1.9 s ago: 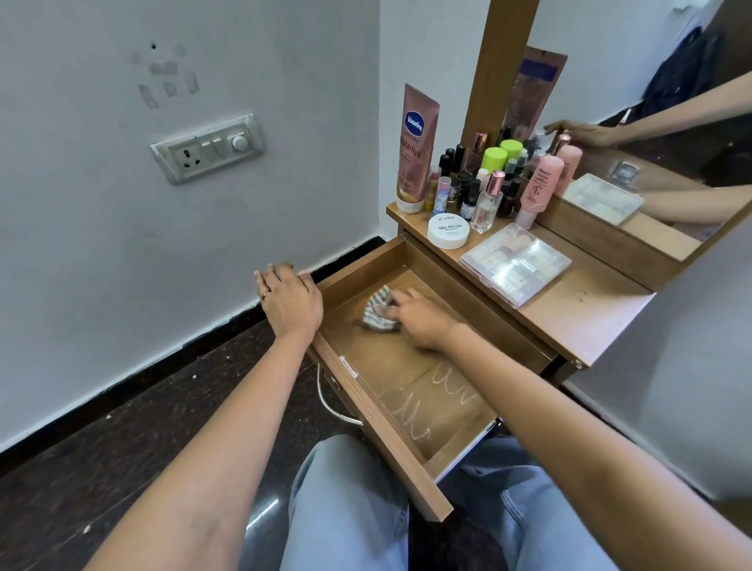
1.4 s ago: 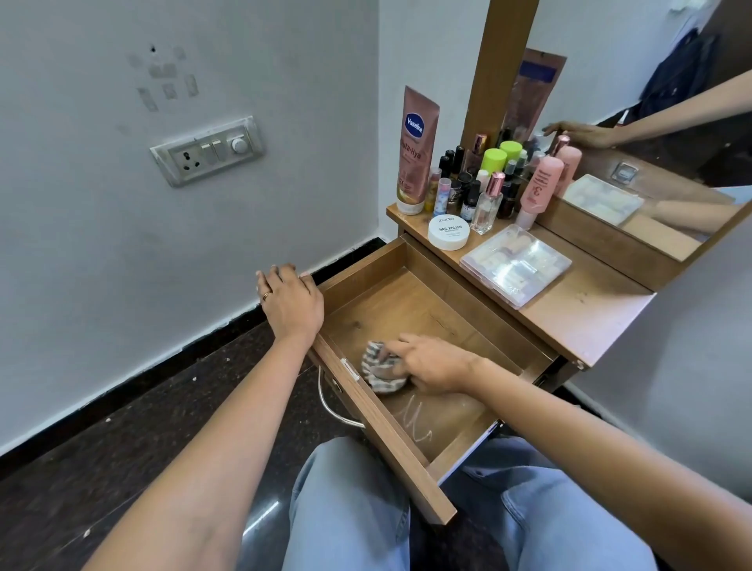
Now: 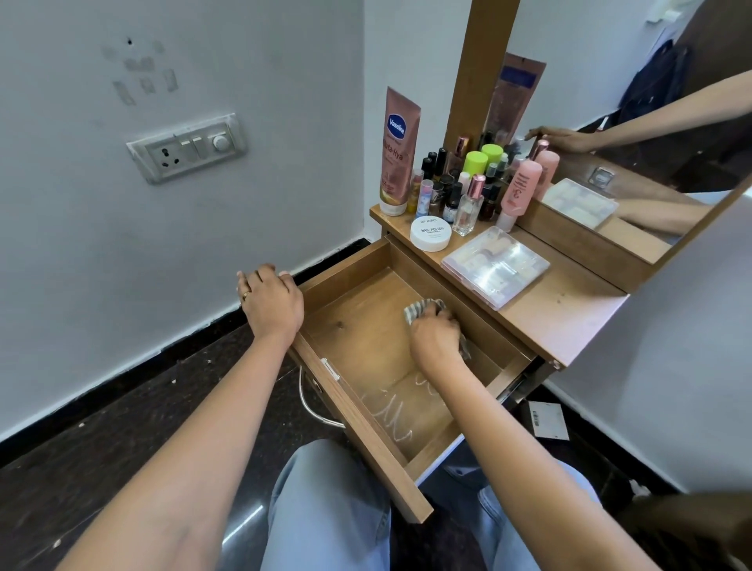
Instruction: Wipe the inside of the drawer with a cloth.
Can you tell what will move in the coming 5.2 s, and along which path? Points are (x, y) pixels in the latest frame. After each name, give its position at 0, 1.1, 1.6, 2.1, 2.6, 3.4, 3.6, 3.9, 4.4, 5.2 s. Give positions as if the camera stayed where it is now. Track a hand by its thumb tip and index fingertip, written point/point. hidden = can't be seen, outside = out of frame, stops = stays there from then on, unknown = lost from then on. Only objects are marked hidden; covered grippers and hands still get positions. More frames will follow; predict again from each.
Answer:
green and white checked cloth: (421, 311) (414, 440) (423, 366) (440, 404) (414, 434) (406, 433) (405, 417) (354, 373) (408, 435) (336, 352)
right hand: (429, 329)/(431, 310) (409, 405)/(425, 387) (421, 391)/(427, 360) (433, 379)/(440, 371) (424, 408)/(404, 424) (425, 424)/(398, 425) (396, 398)/(374, 405) (362, 356)/(334, 359) (428, 426)/(400, 427) (345, 361)/(324, 360)

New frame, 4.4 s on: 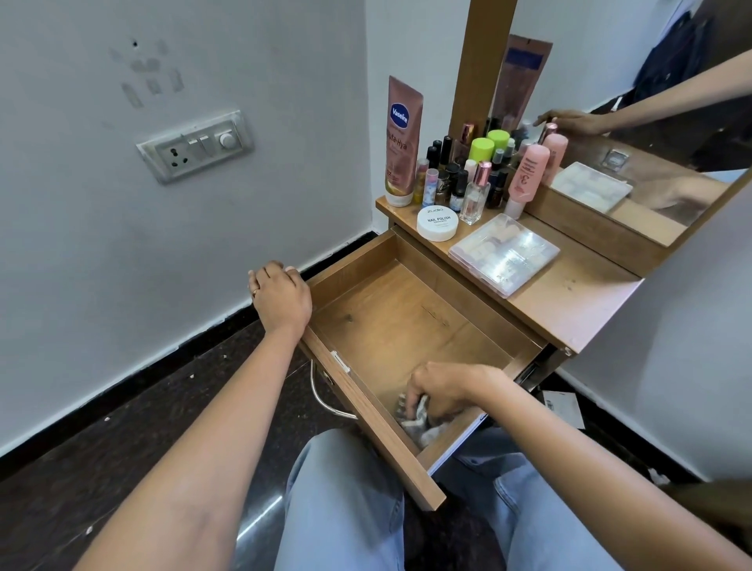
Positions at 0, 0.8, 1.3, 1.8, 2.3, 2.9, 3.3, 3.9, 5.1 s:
green and white checked cloth: (418, 424) (345, 344) (418, 423) (377, 236) (307, 266) (353, 350) (396, 402) (440, 410) (552, 368)
left hand: (284, 270)/(279, 271) (283, 270)/(281, 270) (282, 269)/(281, 271) (279, 266)/(282, 268) (272, 257)/(282, 269) (279, 253)/(280, 267) (283, 251)/(282, 272) (290, 255)/(280, 266) (293, 257)/(280, 264)
right hand: (439, 415)/(410, 415) (355, 352)/(334, 352) (451, 407)/(436, 426) (391, 252)/(386, 234) (321, 305)/(298, 285) (369, 368)/(343, 351) (433, 406)/(397, 416) (470, 445)/(429, 441) (523, 380)/(523, 363)

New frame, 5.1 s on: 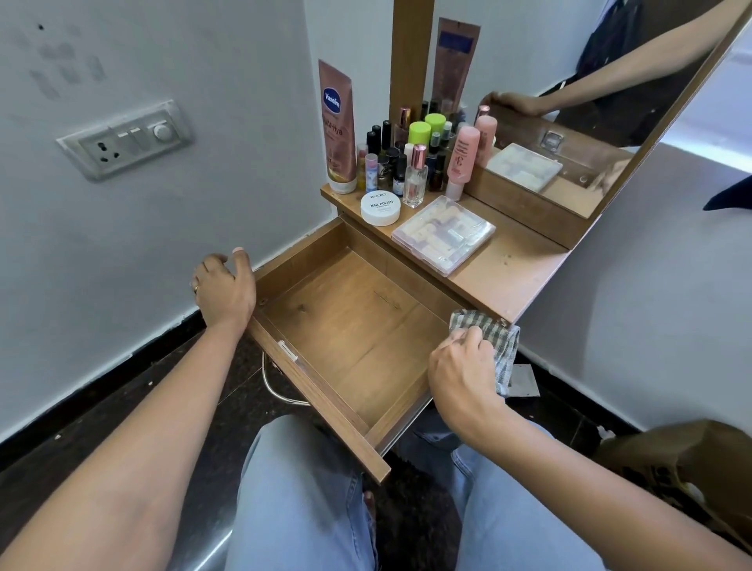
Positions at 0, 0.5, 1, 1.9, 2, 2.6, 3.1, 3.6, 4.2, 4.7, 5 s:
green and white checked cloth: (491, 339) (468, 329) (446, 296) (345, 231) (346, 225) (286, 314) (358, 264) (318, 282) (357, 330) (323, 279) (298, 308)
right hand: (464, 353)/(466, 338) (426, 310)/(429, 300) (430, 335)/(446, 317) (346, 249)/(349, 220) (340, 237)/(345, 211) (295, 306)/(279, 302) (336, 290)/(344, 259) (314, 316)/(298, 292) (375, 353)/(335, 339) (333, 309)/(302, 286) (303, 346)/(279, 316)

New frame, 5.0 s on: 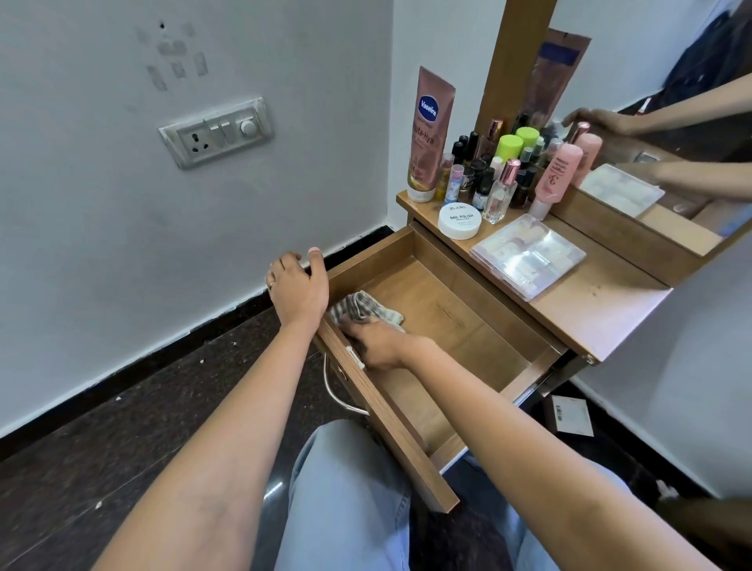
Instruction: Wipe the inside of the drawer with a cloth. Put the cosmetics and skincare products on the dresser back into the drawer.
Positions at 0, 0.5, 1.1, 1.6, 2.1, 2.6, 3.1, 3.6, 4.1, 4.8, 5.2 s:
green and white checked cloth: (362, 312) (412, 386) (481, 331) (430, 279) (403, 349) (407, 311) (386, 363) (449, 425) (580, 343) (630, 302) (650, 304)
left hand: (311, 250)/(300, 257) (311, 249)/(300, 256) (312, 250)/(301, 256) (312, 250)/(301, 256) (312, 250)/(301, 257) (311, 249)/(301, 255) (311, 250)/(300, 257) (310, 250)/(299, 258) (312, 250)/(296, 259) (314, 251)/(295, 258) (346, 265)/(326, 270)
right hand: (363, 351)/(341, 317) (431, 427)/(397, 394) (486, 358)/(469, 317) (436, 310)/(418, 285) (431, 350)/(396, 326) (410, 343)/(413, 292) (411, 362)/(383, 357) (461, 391)/(433, 407) (576, 332)/(546, 321) (657, 321)/(600, 303) (573, 274)/(599, 233)

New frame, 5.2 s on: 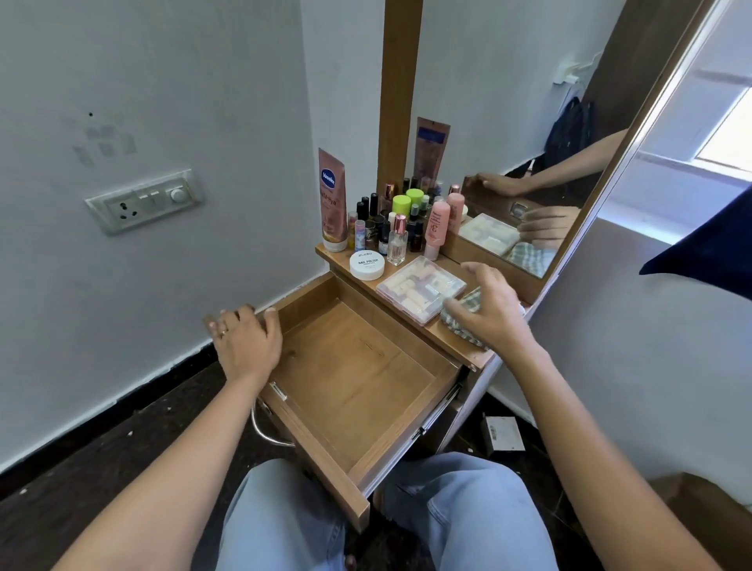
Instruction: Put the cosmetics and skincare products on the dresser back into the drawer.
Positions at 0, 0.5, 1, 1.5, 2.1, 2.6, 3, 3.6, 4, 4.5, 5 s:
flat clear plastic case: (421, 288) (408, 285) (349, 366) (373, 376) (392, 381) (392, 376) (380, 382) stops
pink Vaseline lotion tube: (333, 199) (333, 199) (333, 199) (333, 199) (333, 199) (333, 199) (333, 199) (312, 196) (334, 353) (333, 407) (335, 421)
left hand: (267, 310)/(251, 317) (278, 323)/(255, 331) (274, 322)/(255, 331) (275, 322)/(256, 330) (277, 322)/(257, 331) (276, 323)/(260, 332) (274, 323)/(263, 334) (267, 324)/(260, 335) (259, 327)/(255, 335) stops
right hand: (447, 300)/(462, 266) (395, 319)/(435, 260) (334, 406)/(373, 339) (361, 411)/(391, 349) (370, 395)/(373, 360) (353, 380)/(360, 344) (343, 222)/(352, 198) (324, 152)/(315, 153) (331, 290)/(318, 293) (313, 356)/(310, 353) (315, 392)/(305, 376)

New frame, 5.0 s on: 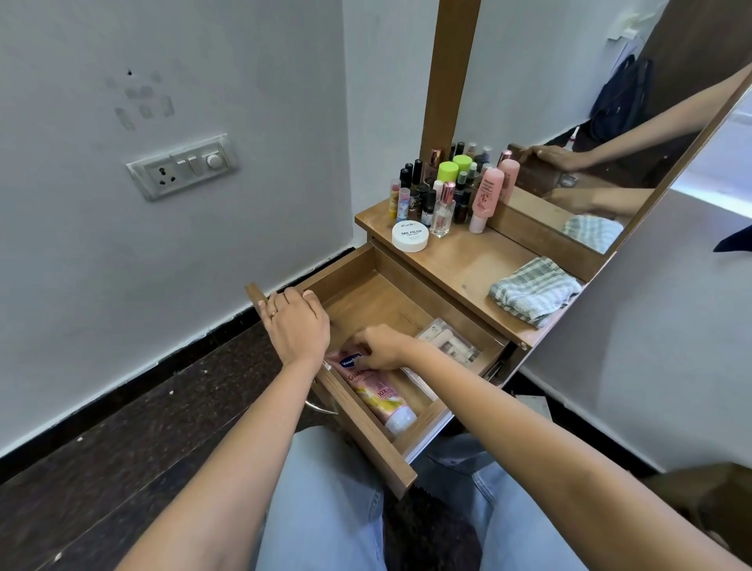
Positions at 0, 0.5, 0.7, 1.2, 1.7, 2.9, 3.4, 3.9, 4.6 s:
small pink bottle with pale cap: (486, 198) (486, 198) (486, 198) (483, 205) (388, 338) (403, 377) stops
clear perfume bottle with rose-gold cap: (443, 212) (443, 212) (443, 212) (443, 212) (443, 212) (443, 212) (443, 212) (440, 214) (419, 221)
right hand: (356, 363)/(345, 347) (396, 247)/(389, 232) (484, 174)/(492, 151) (501, 184)/(493, 175) (389, 327)/(376, 307) (384, 297)/(376, 284) (456, 179)/(448, 165) (433, 203)/(443, 191) (416, 216)/(422, 201)

